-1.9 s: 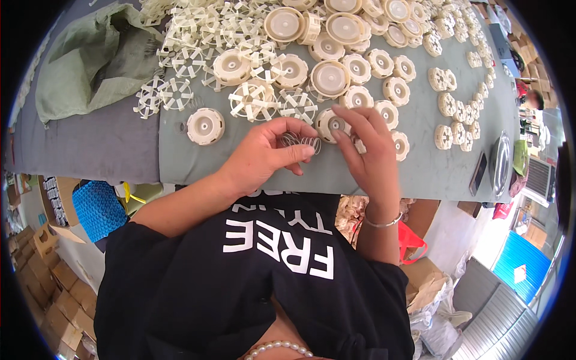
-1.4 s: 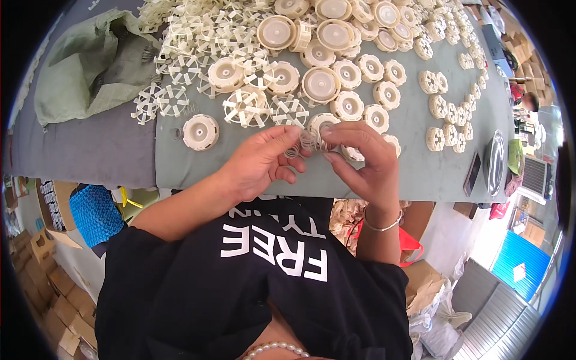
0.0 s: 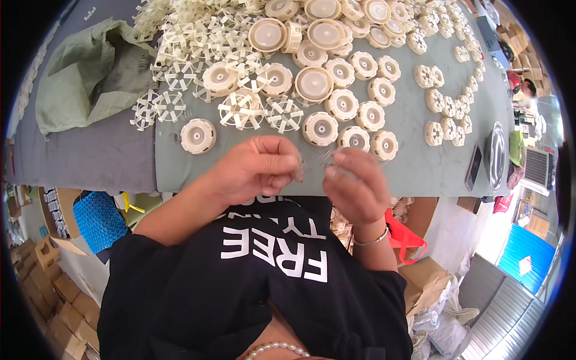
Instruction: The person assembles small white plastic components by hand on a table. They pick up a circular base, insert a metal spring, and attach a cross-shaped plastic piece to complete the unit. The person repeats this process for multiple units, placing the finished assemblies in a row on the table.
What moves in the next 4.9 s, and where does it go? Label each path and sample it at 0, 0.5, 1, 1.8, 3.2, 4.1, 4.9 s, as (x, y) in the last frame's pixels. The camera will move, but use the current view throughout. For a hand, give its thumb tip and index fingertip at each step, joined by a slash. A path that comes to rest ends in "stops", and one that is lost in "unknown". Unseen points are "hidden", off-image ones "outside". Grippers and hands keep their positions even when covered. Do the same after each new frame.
white circular base: (320, 129) (320, 129) (320, 129) (320, 129) (320, 129) (303, 162) (425, 75)
white cross-shaped piece: (241, 110) (241, 110) (241, 110) (241, 110) (372, 181) (304, 163) (424, 75)
white cross-shaped piece: (284, 114) (284, 114) (284, 114) (284, 114) (284, 114) (284, 114) (341, 189)
bunch of metal springs: (298, 167) (304, 147) (302, 150) (313, 152) hidden hidden hidden
metal spring: (328, 158) (360, 131) (381, 114) (373, 113) stops
left hand: (291, 159)/(290, 168) (303, 149)/(305, 153) (307, 146)/(321, 139) (306, 147)/(319, 139) (316, 156)/(323, 114) (292, 167)/(305, 137) (316, 181)/(320, 175)
right hand: (324, 173)/(329, 169) (349, 117)/(355, 98) (383, 125)/(388, 108) (366, 140)/(376, 124) (362, 186)/(377, 164) (304, 185)/(311, 155) (324, 188)/(337, 162)

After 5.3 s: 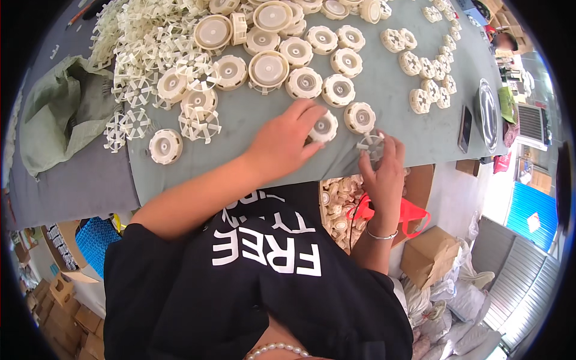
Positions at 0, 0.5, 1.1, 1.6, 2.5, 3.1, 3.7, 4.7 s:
white circular base: (322, 126) (295, 154) (294, 153) (390, 132) hidden hidden hidden hidden
white circular base: (360, 117) (360, 117) (360, 117) (360, 117) (360, 117) (369, 105) (368, 107) hidden
white cross-shaped piece: (372, 145) (383, 134) (293, 153) (389, 131) hidden hidden hidden hidden
white cross-shaped piece: (200, 125) (200, 125) (200, 125) (200, 125) (356, 141) (382, 126) (353, 120) hidden
white cross-shaped piece: hidden hidden hidden hidden (294, 143) (330, 134) hidden (269, 184)
left hand: (320, 143)/(326, 112) (285, 176)/(302, 137) (286, 163)/(294, 129) (223, 148)/(207, 107) (299, 136)/(308, 133) (350, 132)/(345, 101) (348, 123)/(346, 102) (270, 167)/(284, 158)
right hand: (366, 152)/(384, 132) (373, 144)/(394, 124) (293, 174)/(305, 140) (381, 146)/(400, 124) (331, 154)/(364, 121) (379, 146)/(390, 116) (360, 136)/(360, 103) (298, 141)/(305, 104)

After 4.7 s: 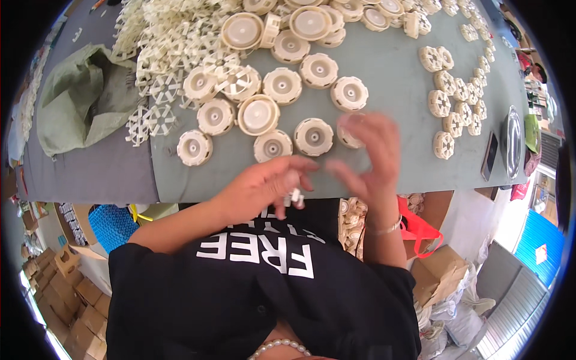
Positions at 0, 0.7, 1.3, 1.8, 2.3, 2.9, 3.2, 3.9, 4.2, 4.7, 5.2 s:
white circular base: (313, 137) (313, 137) (315, 175) (315, 173) (344, 184) hidden hidden hidden hidden hidden hidden
white circular base: (273, 147) (273, 147) (273, 147) (273, 147) (273, 147) (273, 147) (273, 147) (261, 150) (261, 168) (262, 172) (260, 172)
white circular base: (258, 115) (258, 115) (258, 115) (258, 115) (258, 115) (228, 106) (228, 94) (243, 98) stops
white cross-shaped piece: (294, 197) (388, 154) (353, 178) (318, 171) (347, 182) hidden hidden hidden hidden hidden hidden
white cross-shaped piece: hidden hidden hidden hidden hidden hidden hidden (309, 140) (305, 140) (296, 161) (262, 171)
metal spring: (313, 137) (315, 157) (316, 173) hidden hidden hidden hidden hidden hidden hidden hidden
left hand: (297, 182)/(311, 171) (314, 167)/(320, 125) (315, 195)/(315, 151) (306, 177)/(319, 143) (296, 183)/(302, 147) (220, 130)/(215, 125) (205, 112)/(200, 103) (271, 169)/(264, 133) (268, 186)/(268, 148) (269, 194)/(269, 149) (260, 179)/(265, 146)
right hand: (329, 158)/(340, 122) (383, 172)/(401, 141) (350, 195)/(362, 162) (321, 193)/(324, 156) (347, 204)/(352, 166) (229, 80)/(219, 59) (250, 55)/(251, 38) (313, 174)/(313, 130) (306, 161)/(318, 122) (302, 177)/(307, 137) (277, 188)/(276, 155)

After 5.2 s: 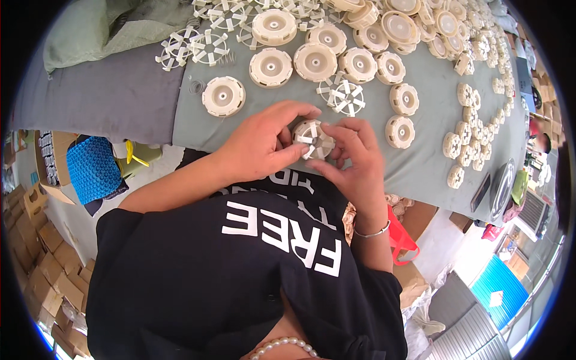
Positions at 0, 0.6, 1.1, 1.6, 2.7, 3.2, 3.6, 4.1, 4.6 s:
white circular base: (312, 139) (442, 157) (444, 166) (444, 166) (459, 167) hidden hidden hidden hidden
white circular base: hidden hidden hidden hidden hidden hidden hidden (418, 77) (402, 111)
white cross-shaped piece: (313, 139) (442, 157) (444, 166) (444, 166) (459, 167) hidden hidden hidden hidden
white cross-shaped piece: (347, 97) (347, 97) (355, 110) (357, 112) (351, 123) stops
bunch of metal springs: hidden hidden hidden (226, 63) (310, 140) (300, 144) (293, 146) (297, 145) (313, 146)
left hand: (299, 147)/(314, 116) (304, 120)/(309, 107) (203, 82)/(204, 66) (220, 55)/(226, 51) (306, 142)/(306, 142) (296, 143)/(293, 144) (288, 148)/(287, 148) (292, 148)/(292, 148) (309, 143)/(304, 145)
right hand: (312, 162)/(325, 128) (415, 162)/(441, 147) (343, 124)/(361, 97) (344, 128)/(363, 101) (402, 152)/(452, 154) (483, 114)/(499, 129) (482, 85)/(491, 86) (443, 45)/(455, 37) (419, 77)/(428, 63)

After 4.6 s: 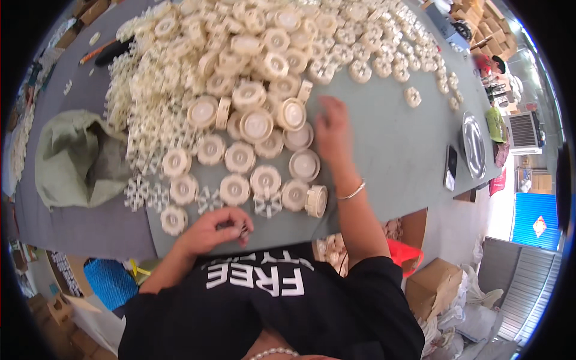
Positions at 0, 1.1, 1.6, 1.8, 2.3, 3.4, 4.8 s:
white circular base: (304, 166) (304, 166) (304, 166) (304, 164) (317, 178) stops
bunch of metal springs: (244, 231) (306, 233) hidden hidden hidden (267, 252) (258, 222)
assembled white round unit: (316, 201) (316, 201) (380, 120) (391, 96) (391, 96) hidden hidden
left hand: (238, 232)/(238, 233) (302, 236)/(303, 226) (285, 223)/(283, 207) (295, 216)/(292, 192) (293, 215)/(291, 185) (267, 258)/(275, 226) (247, 226)/(254, 217)
right hand: (319, 117)/(321, 98) (309, 238)/(308, 232) (342, 171)/(347, 168) (311, 168)/(315, 164) (311, 217)/(313, 215) (272, 256)/(269, 246) (295, 204)/(295, 204)

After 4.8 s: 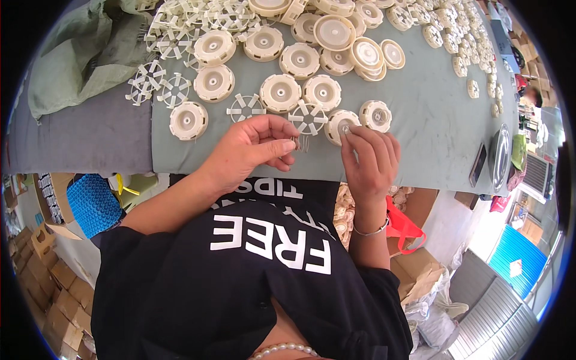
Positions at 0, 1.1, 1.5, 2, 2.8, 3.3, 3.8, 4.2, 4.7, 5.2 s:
white circular base: (342, 127) (342, 127) (338, 140) (331, 143) (474, 104) (474, 104) (474, 104) (474, 104) (474, 104) hidden
white circular base: (375, 116) (375, 116) (375, 116) (375, 116) (375, 116) (377, 117) (342, 147) (344, 146) (343, 146) (449, 92)
white cross-shaped piece: (308, 117) (334, 161) (394, 154) (332, 144) (474, 104) (474, 104) (474, 104) (474, 104) (474, 104) hidden
white cross-shaped piece: (246, 109) (246, 109) (246, 109) (246, 109) (256, 127) (398, 151) (397, 149) (357, 151) (343, 146) (449, 92)
white circular base: (392, 54) (392, 54) (392, 54) (392, 54) (392, 54) (392, 54) (392, 54) (392, 54) (392, 54) (402, 60)
white circular base: (367, 54) (367, 54) (367, 54) (367, 54) (367, 54) (367, 54) (367, 54) (367, 54) (367, 54) (337, 89)
left hand: (289, 144)/(296, 136) (324, 170)/(326, 148) (330, 155)/(357, 122) (319, 146)/(331, 118) (248, 158)/(251, 146) (368, 147)/(383, 118) (335, 164)/(353, 136) (333, 154)/(351, 127) (329, 155)/(347, 126) (370, 73)/(372, 66)
right hand: (346, 135)/(351, 134) (325, 168)/(336, 140) (387, 163)/(404, 142) (337, 164)/(345, 131) (348, 159)/(361, 136) (410, 155)/(406, 153) (392, 164)/(406, 141) (359, 172)/(371, 138) (350, 164)/(361, 134) (398, 63)/(402, 50)

